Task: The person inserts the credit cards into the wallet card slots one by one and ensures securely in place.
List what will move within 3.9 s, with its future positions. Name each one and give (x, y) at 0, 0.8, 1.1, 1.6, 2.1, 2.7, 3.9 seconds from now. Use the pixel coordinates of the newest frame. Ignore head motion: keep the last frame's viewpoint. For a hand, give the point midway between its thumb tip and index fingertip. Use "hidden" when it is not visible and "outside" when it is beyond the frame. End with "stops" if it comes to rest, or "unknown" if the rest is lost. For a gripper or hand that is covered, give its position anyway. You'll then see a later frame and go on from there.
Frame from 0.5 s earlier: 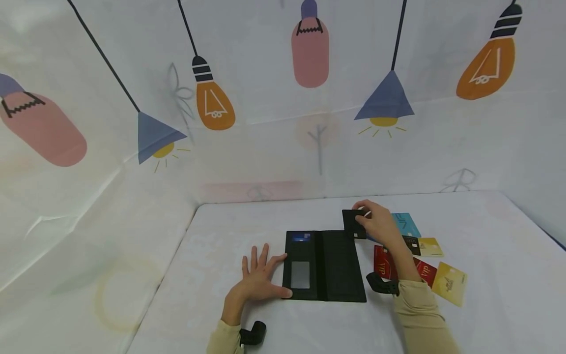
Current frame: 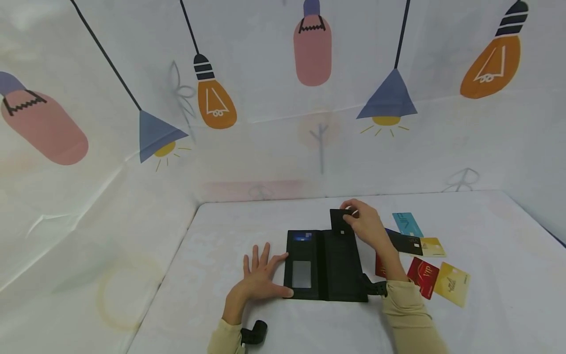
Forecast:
black credit card: (341, 221) (312, 226) (306, 229) stops
right hand: (346, 214) (316, 219) (309, 222) (306, 225) (305, 226) (305, 226) (305, 222)

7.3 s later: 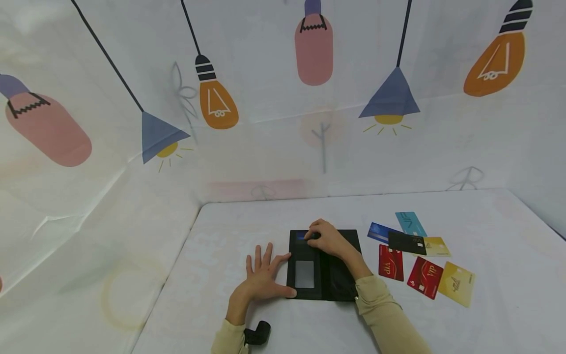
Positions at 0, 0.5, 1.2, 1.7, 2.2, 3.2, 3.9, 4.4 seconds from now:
right hand: (309, 244) (309, 248) (308, 249) (308, 243) (320, 240) (361, 237) (394, 234) (406, 236)

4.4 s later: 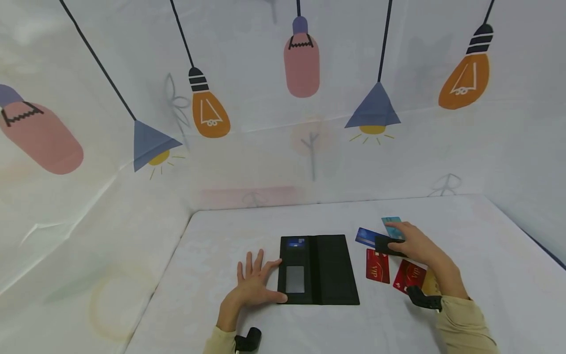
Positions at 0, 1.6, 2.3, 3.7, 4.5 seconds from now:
black credit card: (389, 245) (390, 246) (389, 244) (391, 241) (388, 233)
right hand: (391, 239) (391, 250) (391, 248) (396, 236) (395, 228)

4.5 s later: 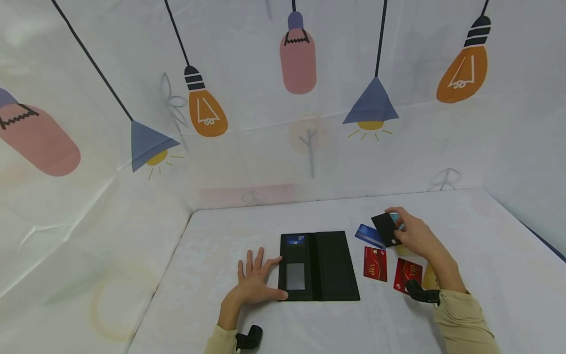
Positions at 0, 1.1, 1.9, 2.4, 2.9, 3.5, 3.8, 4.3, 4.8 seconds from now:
black credit card: (386, 229) (382, 220) (362, 218) (343, 222) (324, 225) (301, 230) (297, 233) (294, 238) (293, 238)
right hand: (394, 224) (394, 216) (374, 213) (353, 217) (332, 220) (309, 225) (304, 228) (301, 233) (300, 234)

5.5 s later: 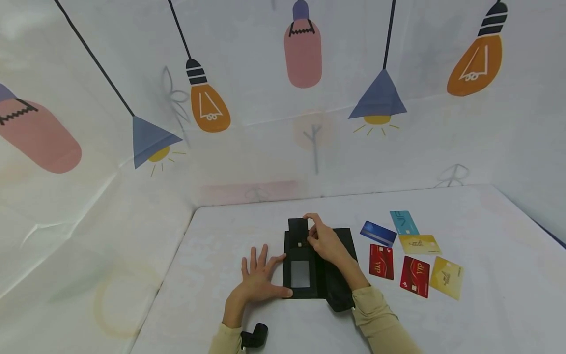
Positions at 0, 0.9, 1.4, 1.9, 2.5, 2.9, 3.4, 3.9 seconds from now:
right hand: (307, 230) (308, 230) (308, 230) (308, 233) (307, 235) (308, 237) (307, 241) (305, 247)

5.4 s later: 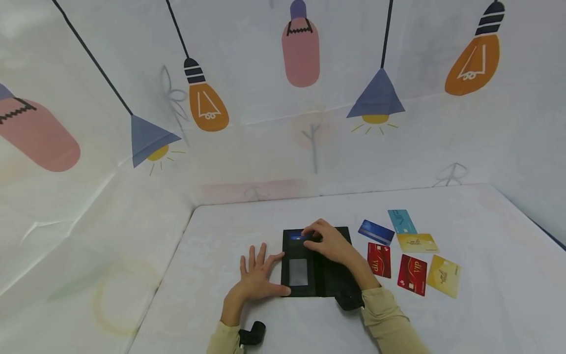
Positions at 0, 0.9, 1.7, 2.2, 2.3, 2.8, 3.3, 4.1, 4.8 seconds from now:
right hand: (305, 241) (343, 218) (368, 215) (376, 220) (376, 221) (376, 229) (377, 229) (376, 234) (378, 230)

